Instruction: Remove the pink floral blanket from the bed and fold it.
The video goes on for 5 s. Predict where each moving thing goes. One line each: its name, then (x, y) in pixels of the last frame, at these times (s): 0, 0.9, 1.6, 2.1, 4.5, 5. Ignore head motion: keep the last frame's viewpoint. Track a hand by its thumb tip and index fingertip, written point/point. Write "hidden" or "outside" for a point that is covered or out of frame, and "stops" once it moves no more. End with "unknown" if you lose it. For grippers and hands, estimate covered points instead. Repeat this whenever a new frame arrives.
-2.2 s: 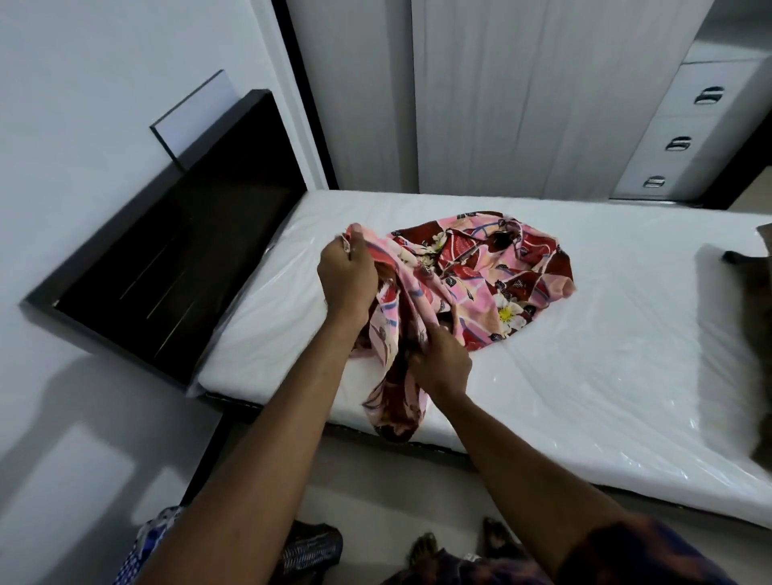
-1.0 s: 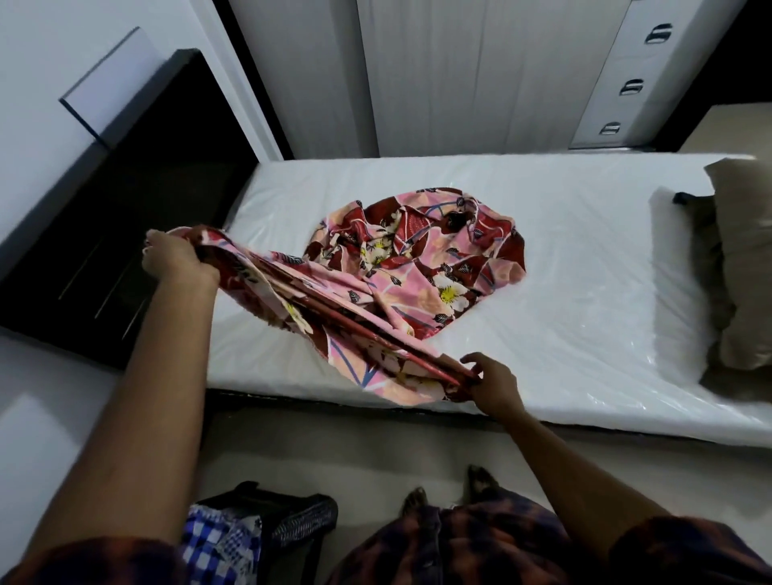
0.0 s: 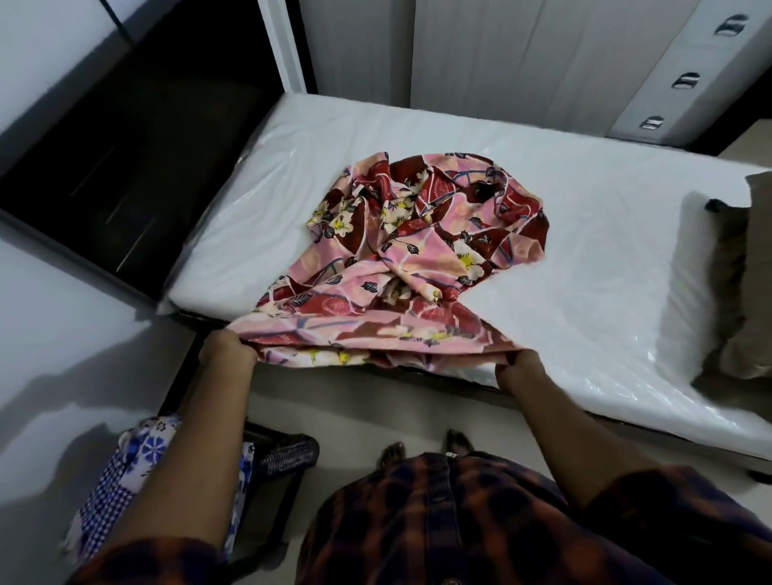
pink floral blanket: (404, 259) (390, 310) (387, 319) (387, 290) outside outside
left hand: (229, 332)/(243, 327) (216, 411)/(217, 419) (255, 424)/(253, 436) (234, 402)/(247, 389) unknown
right hand: (505, 346)/(508, 343) (506, 443)/(493, 436) (486, 468)/(486, 473) (465, 307)/(458, 303) outside outside

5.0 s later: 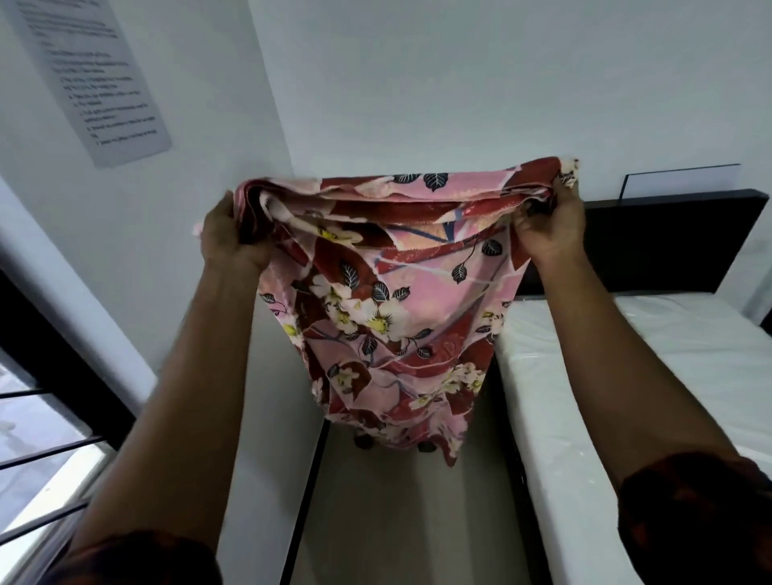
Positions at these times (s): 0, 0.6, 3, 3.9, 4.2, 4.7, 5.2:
pink floral blanket: (396, 302) (370, 316) (399, 376) (386, 378) (387, 383) (385, 366) (385, 361)
left hand: (243, 202)/(263, 193) (232, 196)/(246, 196) (271, 262)/(261, 263) (272, 291)/(273, 282) (269, 300)/(251, 291) (251, 282)/(259, 271) (270, 289)/(273, 284)
right hand: (547, 182)/(542, 175) (542, 188)/(530, 180) (556, 263)/(558, 237) (523, 263)/(526, 256) (519, 267)/(520, 269) (535, 259)/(535, 250) (530, 271)/(529, 262)

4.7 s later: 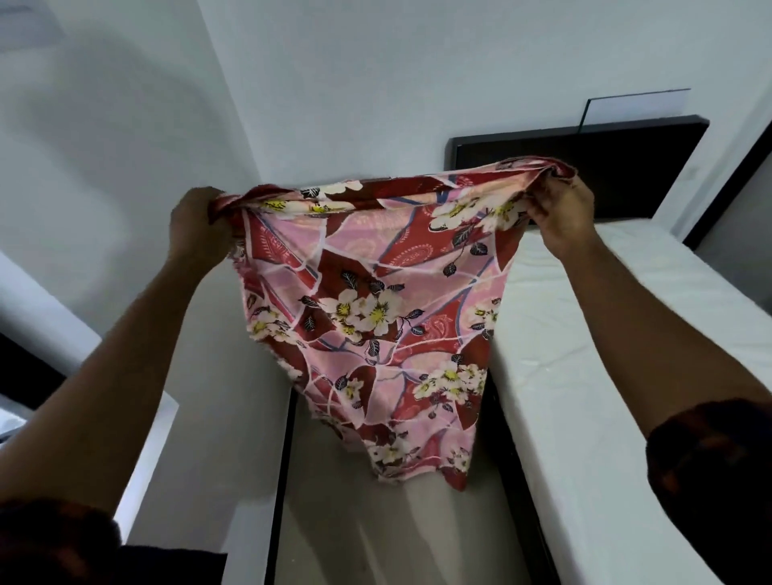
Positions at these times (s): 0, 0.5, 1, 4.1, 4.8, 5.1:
pink floral blanket: (386, 308) (383, 303) (390, 313) (370, 447) (403, 486) (414, 475)
left hand: (216, 222)/(223, 208) (239, 229)/(242, 224) (238, 219)/(244, 215) (251, 411)/(290, 434) (307, 467)/(309, 472) (316, 495)/(303, 514)
right hand: (541, 182)/(541, 171) (531, 196)/(531, 186) (555, 217)/(551, 209) (495, 370)/(492, 402) (526, 434)/(524, 432) (519, 465)/(528, 465)

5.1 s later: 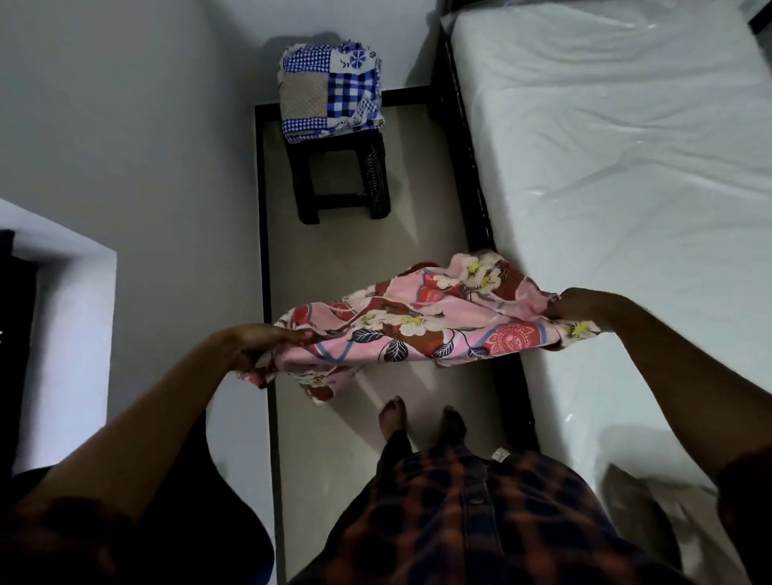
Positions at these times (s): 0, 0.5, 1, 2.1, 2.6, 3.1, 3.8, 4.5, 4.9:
pink floral blanket: (416, 320) (414, 350) (408, 371) (395, 297) (402, 335) (396, 384) (393, 400) (399, 373) (404, 349)
left hand: (310, 343)/(299, 360) (298, 346)/(299, 350) (293, 410)/(292, 408) (286, 312)/(274, 314) (298, 355)/(286, 364) (282, 423)/(296, 401) (294, 442)/(290, 435) (289, 402)/(291, 392) (271, 313)/(272, 309)
right hand: (529, 306)/(535, 304) (553, 342)/(528, 330) (526, 343)/(522, 348) (517, 276)/(508, 270) (510, 313)/(506, 305) (522, 354)/(501, 350) (515, 364)/(504, 352) (520, 379)/(514, 365) (547, 294)/(556, 304)

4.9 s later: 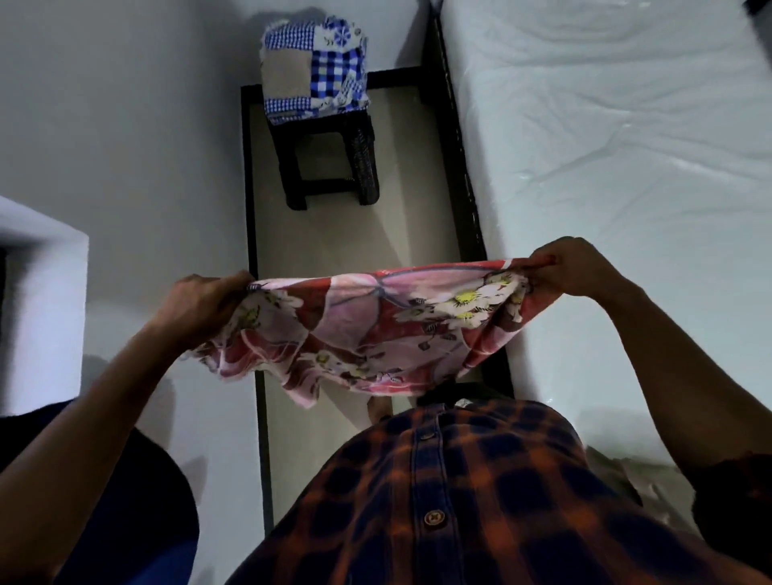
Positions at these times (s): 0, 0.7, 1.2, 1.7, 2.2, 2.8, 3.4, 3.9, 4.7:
pink floral blanket: (380, 328) outside outside (634, 151) (609, 131) (606, 133) (607, 149) (673, 129) (572, 150)
left hand: (244, 290)/(246, 287) outside outside (568, 182)/(569, 179) (529, 78)/(520, 88) (591, 144)/(585, 128) (606, 175)/(608, 150) (722, 99)/(702, 121) (535, 134)/(532, 117)
right hand: (524, 273)/(534, 284) outside outside outside (753, 98)/(751, 88) (680, 184)/(698, 199) (701, 168)/(681, 190) (730, 136)/(739, 119) (558, 179)/(566, 154)

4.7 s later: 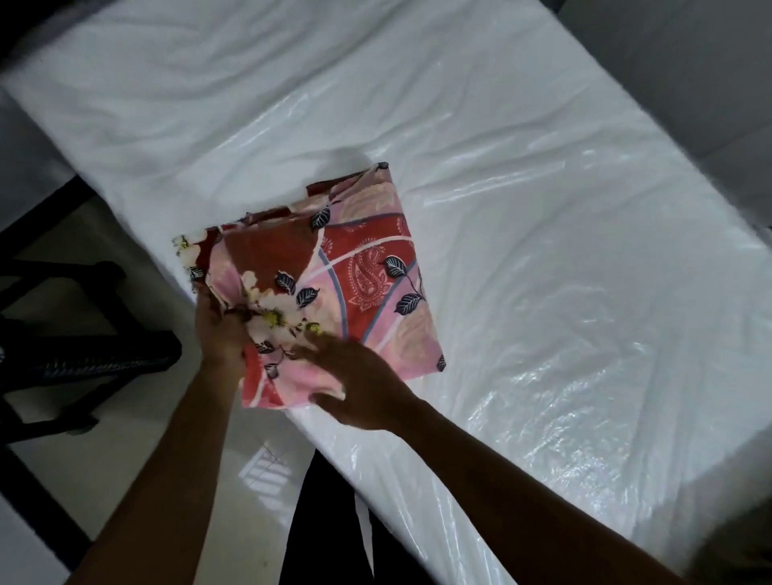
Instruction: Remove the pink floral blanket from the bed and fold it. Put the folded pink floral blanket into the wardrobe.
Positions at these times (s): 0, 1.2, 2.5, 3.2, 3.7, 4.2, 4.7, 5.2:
pink floral blanket: (320, 289) (380, 306) outside outside outside outside outside outside
left hand: (249, 313)/(233, 277) (351, 301)/(347, 271) outside outside outside outside outside outside
right hand: (314, 391)/(302, 344) (441, 347)/(461, 330) outside outside outside outside outside outside

